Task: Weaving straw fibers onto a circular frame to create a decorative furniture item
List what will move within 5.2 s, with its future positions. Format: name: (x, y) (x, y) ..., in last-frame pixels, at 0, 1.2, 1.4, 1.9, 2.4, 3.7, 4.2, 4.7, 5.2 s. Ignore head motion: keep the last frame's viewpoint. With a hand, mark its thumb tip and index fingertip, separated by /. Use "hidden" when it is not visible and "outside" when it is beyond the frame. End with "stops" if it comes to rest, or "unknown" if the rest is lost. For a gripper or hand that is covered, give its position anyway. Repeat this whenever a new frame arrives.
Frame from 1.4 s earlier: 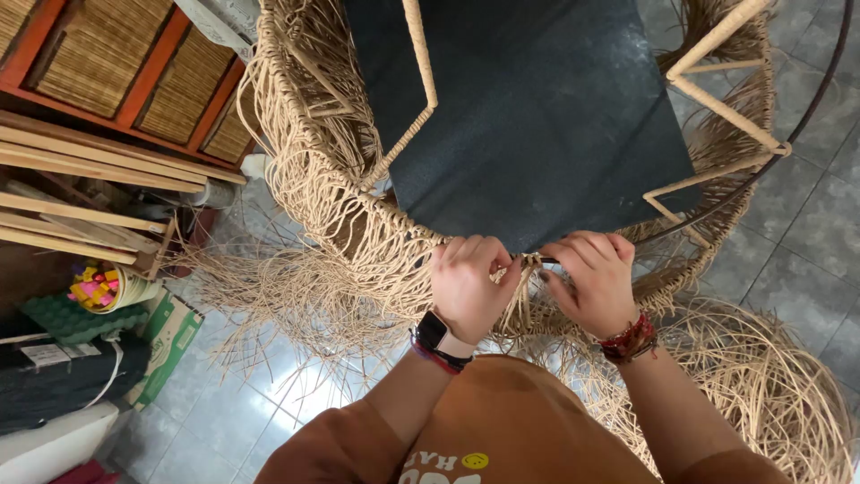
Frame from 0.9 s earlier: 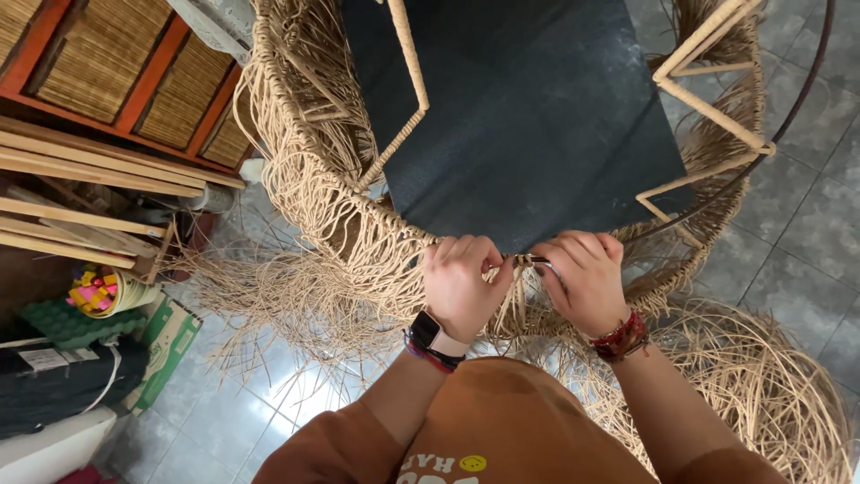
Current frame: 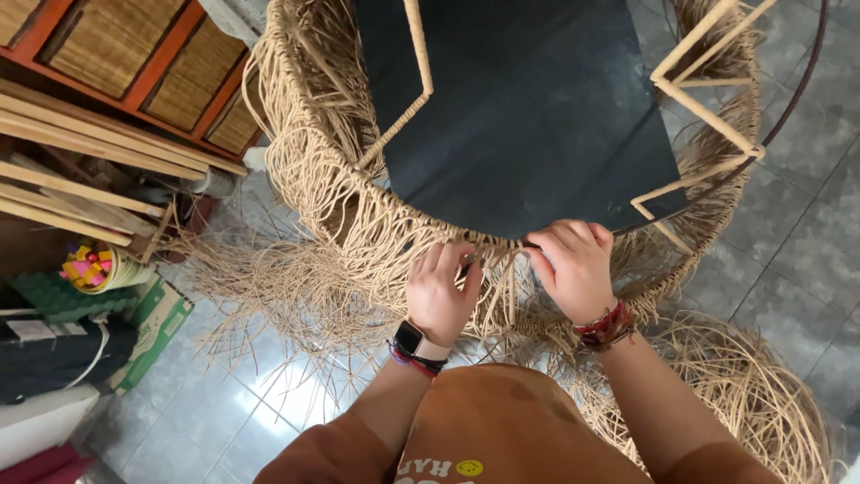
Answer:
left hand: (476, 263)/(473, 255) outside/(582, 481) outside outside outside outside outside outside outside
right hand: (526, 246)/(530, 240) outside/(551, 461) outside outside outside outside outside outside outside

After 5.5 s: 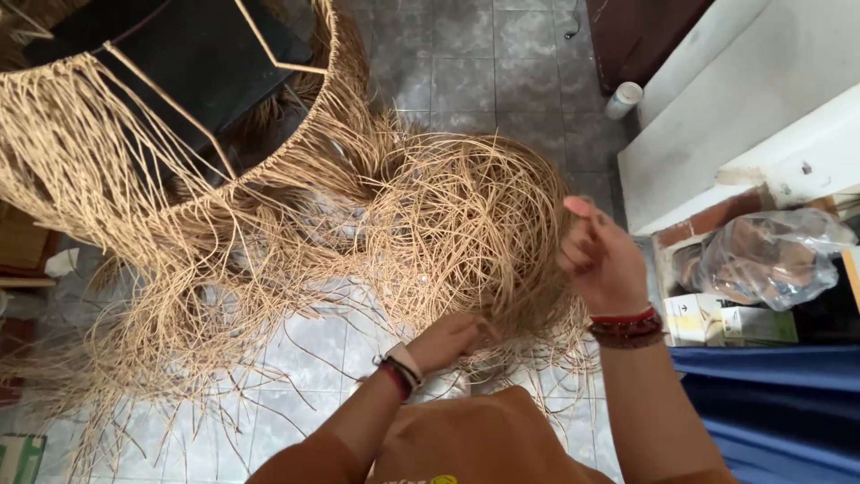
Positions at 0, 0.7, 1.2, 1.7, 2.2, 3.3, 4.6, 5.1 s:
long tan straw strand: (537, 289) (531, 273) (521, 284) (475, 296) (445, 293) (506, 265) (445, 247) (367, 262)
left hand: (485, 328)/(505, 335) (478, 308)/(500, 311) (487, 320)/(497, 342) (433, 237)/(462, 234) (395, 229)/(425, 233) (488, 312)/(500, 318) (447, 265)/(462, 280) (328, 265)/(341, 244)
right hand: (588, 222)/(562, 211) (565, 252)/(537, 232) (550, 248)/(529, 235) (508, 313)/(511, 326) (539, 315)/(519, 308) (515, 209)/(489, 208) (440, 229)/(417, 227) (377, 272)/(385, 297)

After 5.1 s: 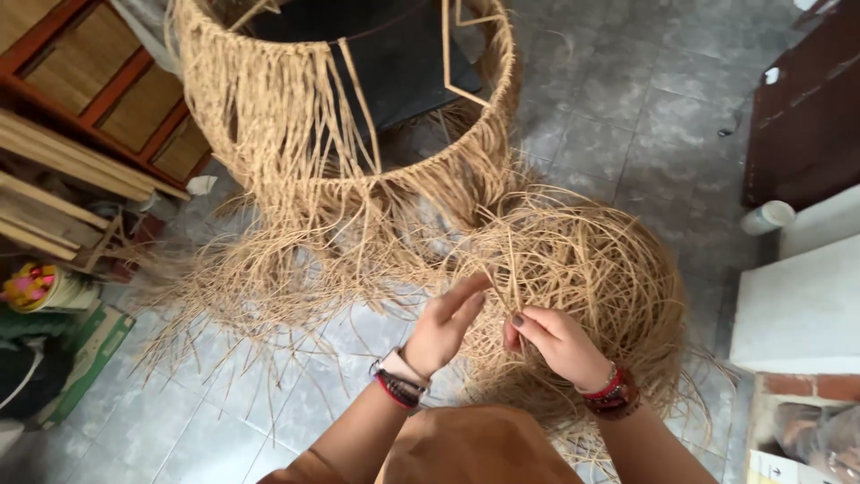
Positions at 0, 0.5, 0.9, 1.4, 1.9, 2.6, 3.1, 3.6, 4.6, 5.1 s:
long tan straw strand: (511, 307) (426, 312) (386, 298) (394, 338) (364, 355) (355, 307) (332, 284) (313, 270) (358, 123) (347, 107)
left hand: (480, 298)/(491, 281) (402, 273)/(425, 262) (329, 258)/(352, 263) (365, 345)/(378, 312) (363, 373)/(376, 322) (249, 316)/(272, 311) (256, 311)/(253, 312) (301, 294)/(289, 260) (362, 119)/(357, 106) (308, 105)/(317, 107)
right hand: (515, 319)/(512, 345) (451, 347)/(457, 375) (430, 333)/(421, 333) (409, 342)/(405, 347) (370, 358)/(381, 370) (432, 332)/(436, 337) (396, 304)/(400, 301) (346, 263)/(349, 256) (369, 123)/(358, 123) (396, 106)/(378, 100)

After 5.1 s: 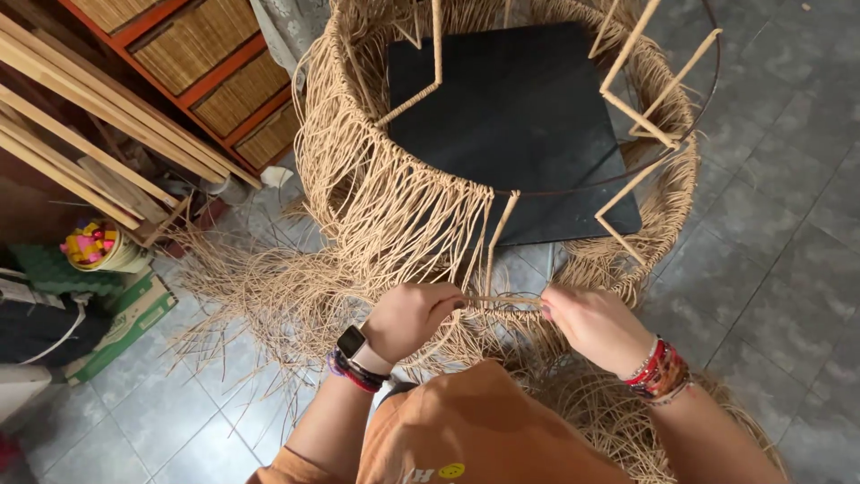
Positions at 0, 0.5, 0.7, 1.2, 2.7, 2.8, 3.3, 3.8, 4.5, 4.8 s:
long tan straw strand: (500, 300) (500, 301) (496, 145) (502, 212) (494, 190) (496, 202) (495, 258) (490, 264) (485, 278) (483, 265)
left hand: (457, 300)/(465, 299) (454, 291)/(468, 275) (522, 255)/(519, 225) (503, 238)/(501, 238) (505, 252)/(504, 267) (512, 265)/(511, 281) (540, 312)/(536, 333) (523, 341)/(529, 354) (511, 267)/(520, 278) (509, 267)/(514, 269)
right hand: (561, 310)/(538, 287) (565, 235)/(545, 233) (522, 162)/(510, 142) (512, 206)/(507, 167) (514, 236)/(511, 233) (511, 239)/(510, 239) (508, 235)/(504, 233) (506, 235)/(498, 231) (505, 236)/(499, 231) (498, 236)/(494, 232)

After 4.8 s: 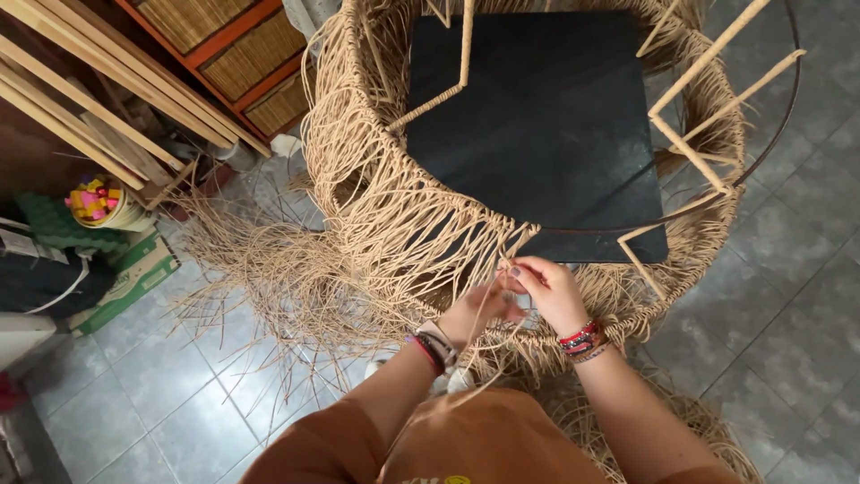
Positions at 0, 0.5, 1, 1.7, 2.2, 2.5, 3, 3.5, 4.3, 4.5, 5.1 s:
long tan straw strand: (486, 298) (502, 254) (500, 245) (493, 277) (504, 256) (515, 240) (514, 221) (500, 262) (480, 248) (480, 248) hidden
left hand: (515, 304)/(520, 305) (516, 370)/(518, 386) (494, 383)/(495, 400) (514, 311)/(516, 336) (514, 256)/(505, 256) (513, 212)/(513, 214) (502, 157)/(499, 161) (492, 214)/(500, 228) (439, 312)/(441, 273) (409, 320)/(398, 289) outside
right hand: (507, 270)/(503, 263) (510, 271)/(506, 264) (511, 270)/(502, 263) (503, 269)/(497, 262) (522, 256)/(510, 262) (530, 261)/(518, 262) (527, 282)/(514, 286) (509, 309)/(492, 316) (515, 226)/(512, 214) (526, 269)/(529, 240) outside

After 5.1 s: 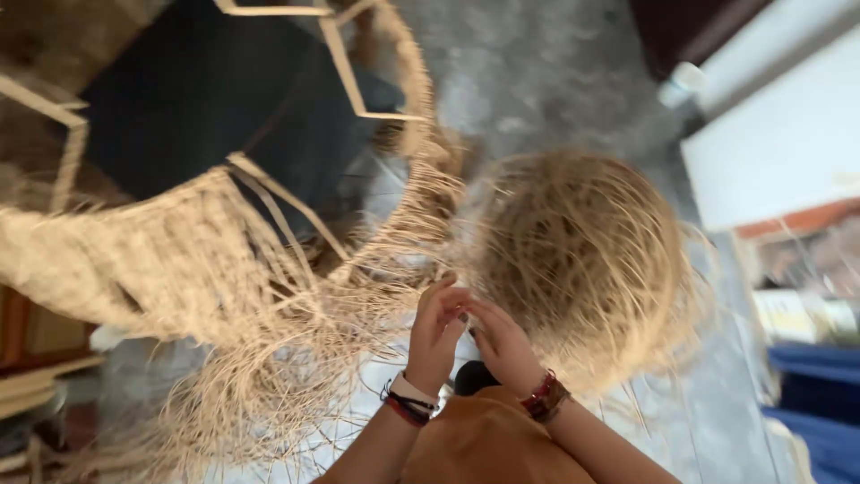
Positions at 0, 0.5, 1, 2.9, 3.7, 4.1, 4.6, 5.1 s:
long tan straw strand: hidden hidden hidden (718, 383) (720, 387) (737, 373) (713, 355) (721, 348)
left hand: (460, 318)/(469, 295) (571, 313)/(576, 294) (579, 369)/(580, 359) (715, 348)/(745, 361) (711, 382)/(721, 384) (753, 402)/(732, 359) (720, 378)/(736, 387) (746, 381)/(746, 358)
right hand: (478, 330)/(463, 306) (610, 332)/(602, 312) (577, 275)/(569, 280) (728, 409)/(736, 432) (734, 437)/(699, 399) (746, 388)/(749, 420) (730, 428)/(693, 402) (737, 386)/(728, 407)

